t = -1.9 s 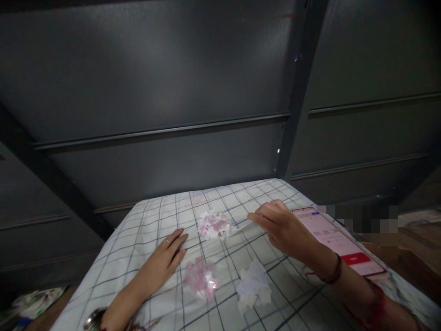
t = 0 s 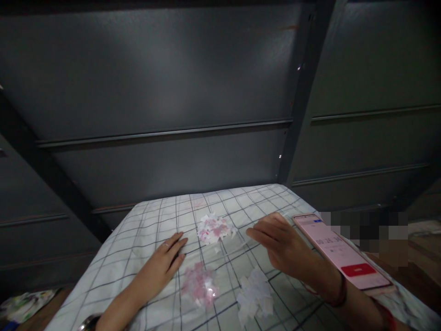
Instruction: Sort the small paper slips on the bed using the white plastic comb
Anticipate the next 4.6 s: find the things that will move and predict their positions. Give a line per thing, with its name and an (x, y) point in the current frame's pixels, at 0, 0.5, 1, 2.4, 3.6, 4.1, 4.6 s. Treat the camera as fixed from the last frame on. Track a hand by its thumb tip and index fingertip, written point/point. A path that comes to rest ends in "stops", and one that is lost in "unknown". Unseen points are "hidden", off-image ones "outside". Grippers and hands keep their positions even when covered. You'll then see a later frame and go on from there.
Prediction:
white plastic comb: (240, 240) (238, 245) (236, 243) (248, 228) (251, 232) (250, 233) (248, 229)
left hand: (184, 255)/(188, 240) (183, 255)/(187, 241) (183, 256)/(187, 240) (184, 255)/(189, 241) (187, 262)/(196, 258) stops
right hand: (271, 237)/(248, 238) (270, 239)/(244, 241) (270, 237)/(243, 238) (279, 226)/(258, 223) (286, 229)/(262, 226) (284, 230)/(259, 228) (280, 230)/(256, 225)

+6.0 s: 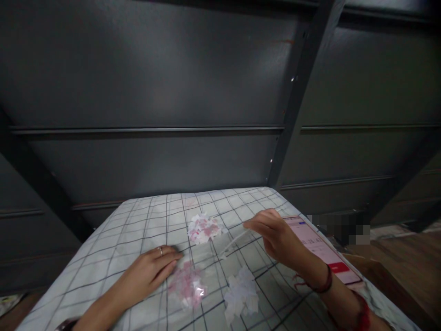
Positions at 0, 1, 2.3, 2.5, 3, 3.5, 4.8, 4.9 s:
white plastic comb: (237, 239) (238, 226) (241, 226) (241, 226) (241, 227) (244, 235) (255, 222) (254, 224)
right hand: (264, 230)/(243, 230) (266, 229)/(247, 224) (271, 227)/(250, 221) (269, 227)/(250, 221) (269, 227)/(249, 222) (273, 229)/(252, 227) (276, 221)/(258, 217) (276, 222)/(258, 218)

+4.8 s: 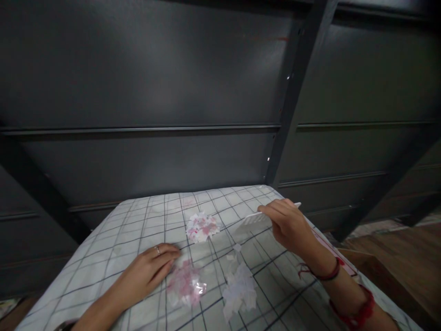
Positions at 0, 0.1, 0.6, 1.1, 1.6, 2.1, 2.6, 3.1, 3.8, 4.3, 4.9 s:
white plastic comb: (253, 220) (252, 222) (233, 225) (235, 224) (233, 228) (226, 235) (226, 239) (225, 226) (223, 231) (230, 237) (228, 232)
right hand: (273, 218)/(256, 215) (274, 219)/(256, 216) (262, 224)/(242, 220) (265, 224)/(245, 222) (262, 230)/(240, 227) (257, 236)/(234, 233) (257, 241)/(232, 237) (257, 232)/(232, 223) (250, 229)/(230, 228) (259, 232)/(239, 232) (258, 230)/(237, 228)

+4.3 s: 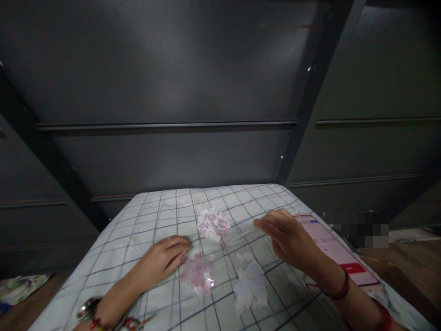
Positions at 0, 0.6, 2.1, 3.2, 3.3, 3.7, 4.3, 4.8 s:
white plastic comb: (244, 233) (242, 227) (244, 229) (236, 233) (236, 233) (227, 241) stops
right hand: (274, 230)/(254, 228) (273, 227)/(252, 224) (273, 235)/(249, 227) (269, 238)/(244, 231) (270, 238)/(245, 231) (260, 243)/(236, 239) (264, 241)/(237, 239) (258, 240)/(235, 237)

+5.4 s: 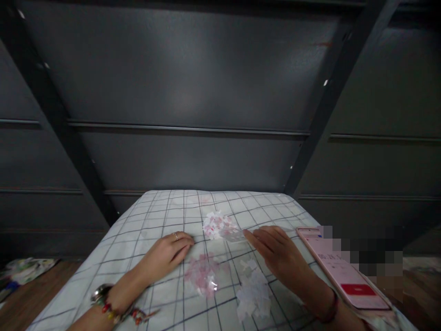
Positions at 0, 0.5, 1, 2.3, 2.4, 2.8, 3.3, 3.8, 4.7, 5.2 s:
white plastic comb: (236, 236) (242, 252) (237, 264) (245, 234) (245, 235) (243, 237) (244, 236) (244, 236) (252, 235) (251, 241)
small pink paper slip: hidden hidden hidden (228, 240) (228, 241) (226, 245) (227, 246) (227, 247) (227, 247) (225, 257)
right hand: (263, 242)/(244, 236) (280, 250)/(253, 248) (274, 255)/(249, 254) (276, 239)/(253, 232) (277, 241)/(253, 235) (276, 241)/(251, 234) (274, 241)/(251, 235) (277, 242)/(252, 234) (286, 241)/(260, 231) (285, 243)/(260, 235)

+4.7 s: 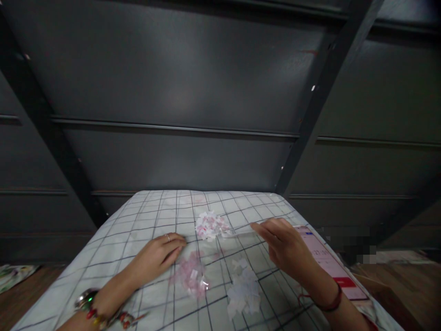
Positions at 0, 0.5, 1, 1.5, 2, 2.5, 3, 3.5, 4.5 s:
white plastic comb: (242, 234) (240, 240) (235, 237) (247, 238) (247, 243) (241, 242) (242, 250) (237, 238) (233, 236)
small pink paper slip: (218, 246) (216, 256) (215, 259) (215, 259) (215, 259) (215, 259) (211, 269) hidden hidden
right hand: (274, 239)/(250, 230) (273, 241)/(249, 234) (268, 241)/(245, 236) (276, 237)/(255, 234) (276, 235)/(259, 234) (270, 238)/(250, 237) (270, 241)/(248, 241) (268, 239)/(245, 234) (262, 241)/(238, 234)

